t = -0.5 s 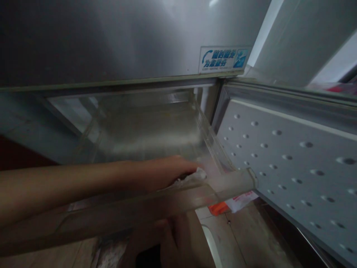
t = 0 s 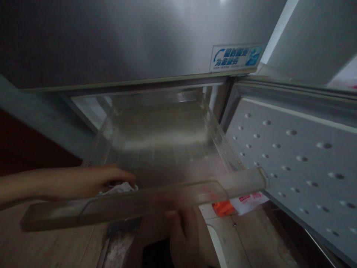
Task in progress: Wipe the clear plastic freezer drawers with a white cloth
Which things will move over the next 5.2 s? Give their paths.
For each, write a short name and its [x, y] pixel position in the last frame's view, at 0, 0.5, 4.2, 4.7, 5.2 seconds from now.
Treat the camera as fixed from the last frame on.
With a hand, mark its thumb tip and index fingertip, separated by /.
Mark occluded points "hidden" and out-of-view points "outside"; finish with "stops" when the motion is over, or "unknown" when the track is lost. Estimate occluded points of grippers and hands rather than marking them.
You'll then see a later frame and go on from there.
white cloth: [118, 191] [205, 176] [185, 181] [112, 191] [154, 185]
clear plastic freezer drawer: [156, 158] hidden [159, 153] [164, 154] [162, 154]
left hand: [126, 193]/[137, 196] [196, 180]/[204, 186] [189, 180]/[192, 189] [114, 196]/[118, 211] [149, 188]/[149, 200]

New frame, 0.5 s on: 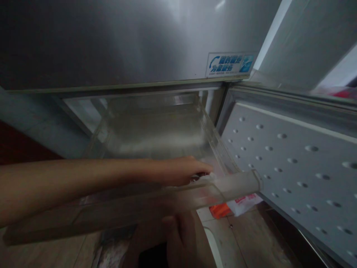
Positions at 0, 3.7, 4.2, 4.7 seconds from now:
white cloth: [202, 179] [181, 184] [106, 197] [150, 190]
left hand: [192, 183]/[201, 190] [186, 184]/[189, 192] [108, 202]/[112, 218] [145, 193]/[145, 205]

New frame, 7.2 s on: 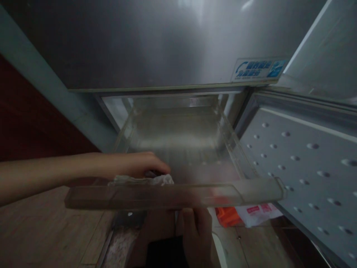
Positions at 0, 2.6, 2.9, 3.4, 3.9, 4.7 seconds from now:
white cloth: [144, 181] hidden [107, 184] [111, 166] [110, 170] [107, 177]
clear plastic freezer drawer: [176, 155] [186, 157] stops

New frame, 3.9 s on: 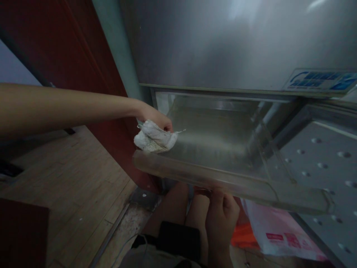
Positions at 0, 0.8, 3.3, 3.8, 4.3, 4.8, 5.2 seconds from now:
white cloth: [157, 146] [154, 151] hidden [151, 150] [152, 150] [154, 149] [182, 147]

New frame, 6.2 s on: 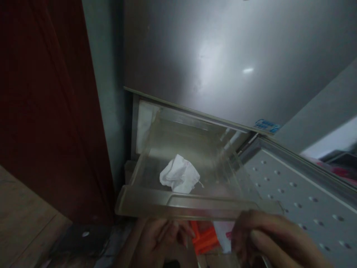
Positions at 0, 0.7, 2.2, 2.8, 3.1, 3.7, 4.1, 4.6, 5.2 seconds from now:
white cloth: [180, 175] [180, 174] [148, 190] [145, 195] [146, 195] [146, 198] [144, 197] [147, 194] [147, 194]
clear plastic freezer drawer: [191, 171] [183, 173] [185, 174] stops
left hand: [177, 219]/[186, 235] [179, 216]/[195, 243] [182, 216]/[195, 242] [179, 213]/[196, 246] [181, 213]/[194, 247] [181, 212]/[195, 248] [181, 214]/[194, 250] [179, 212]/[197, 245] [182, 214]/[197, 243]
right hand: [233, 213]/[226, 230] [177, 172]/[182, 177] [138, 208]/[140, 206] [136, 206]/[140, 207] [134, 197]/[135, 201] [124, 207]/[138, 207] [116, 207]/[138, 206] [130, 212]/[142, 213] [137, 206]/[143, 211]

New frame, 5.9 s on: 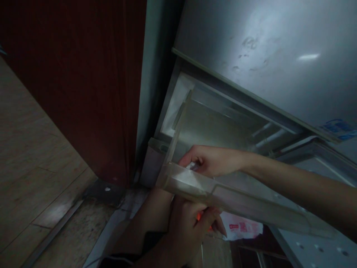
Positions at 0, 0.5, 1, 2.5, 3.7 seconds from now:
white cloth: [190, 176] hidden hidden hidden outside
clear plastic freezer drawer: [222, 165] [222, 166] [222, 165] [223, 161] [235, 157]
left hand: [220, 204]/[229, 236] [218, 203]/[229, 235] [220, 203]/[229, 236] [221, 202]/[224, 239] [217, 178]/[210, 205]
right hand: [182, 195]/[182, 191] [176, 203]/[185, 199] [179, 203]/[185, 197] [171, 185]/[182, 190] [355, 244]/outside

